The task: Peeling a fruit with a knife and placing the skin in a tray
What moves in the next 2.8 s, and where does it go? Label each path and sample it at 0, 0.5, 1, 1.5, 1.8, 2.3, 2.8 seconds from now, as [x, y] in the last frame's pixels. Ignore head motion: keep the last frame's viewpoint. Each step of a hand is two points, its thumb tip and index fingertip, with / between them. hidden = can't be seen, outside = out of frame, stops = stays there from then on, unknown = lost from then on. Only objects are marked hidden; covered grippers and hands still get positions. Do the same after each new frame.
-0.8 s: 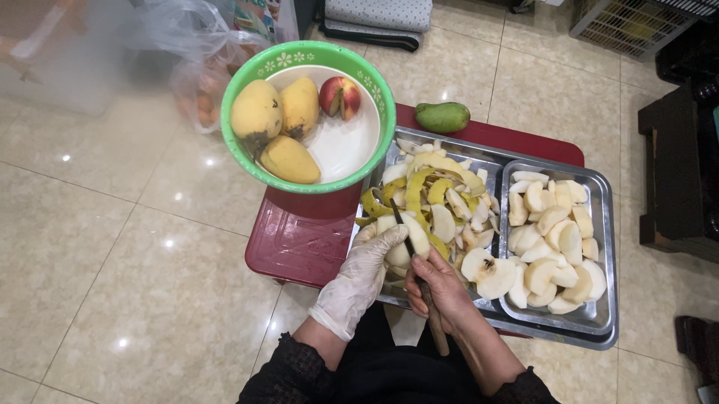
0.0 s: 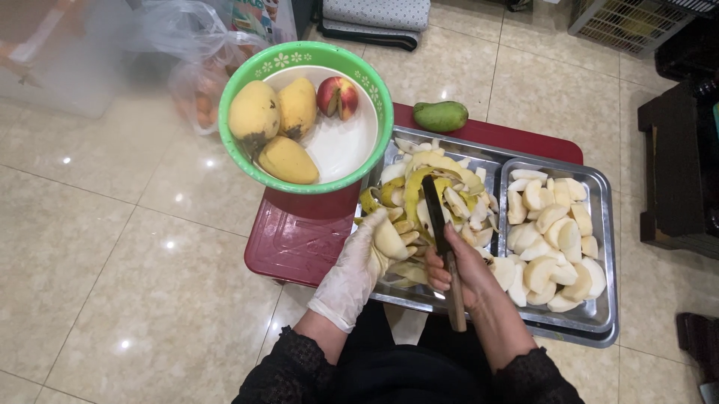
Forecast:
wooden-handled knife: [445, 254] [466, 266] [424, 268] [420, 272] [417, 276] stops
peeled pear chunk: [388, 239] [395, 230] [402, 233] [403, 234] [397, 232] [393, 233] [392, 233]
left hand: [383, 209]/[397, 211] [376, 208]/[391, 206] [389, 211]/[399, 205] [396, 216]/[402, 204] [398, 218]/[404, 206] [413, 220]/[402, 208] [406, 227]/[399, 213]
right hand: [448, 221]/[428, 245] [464, 240]/[455, 231] [424, 253]/[418, 227] [416, 255]/[409, 237] [411, 258]/[410, 233] [408, 254]/[408, 228] [406, 256]/[399, 234]

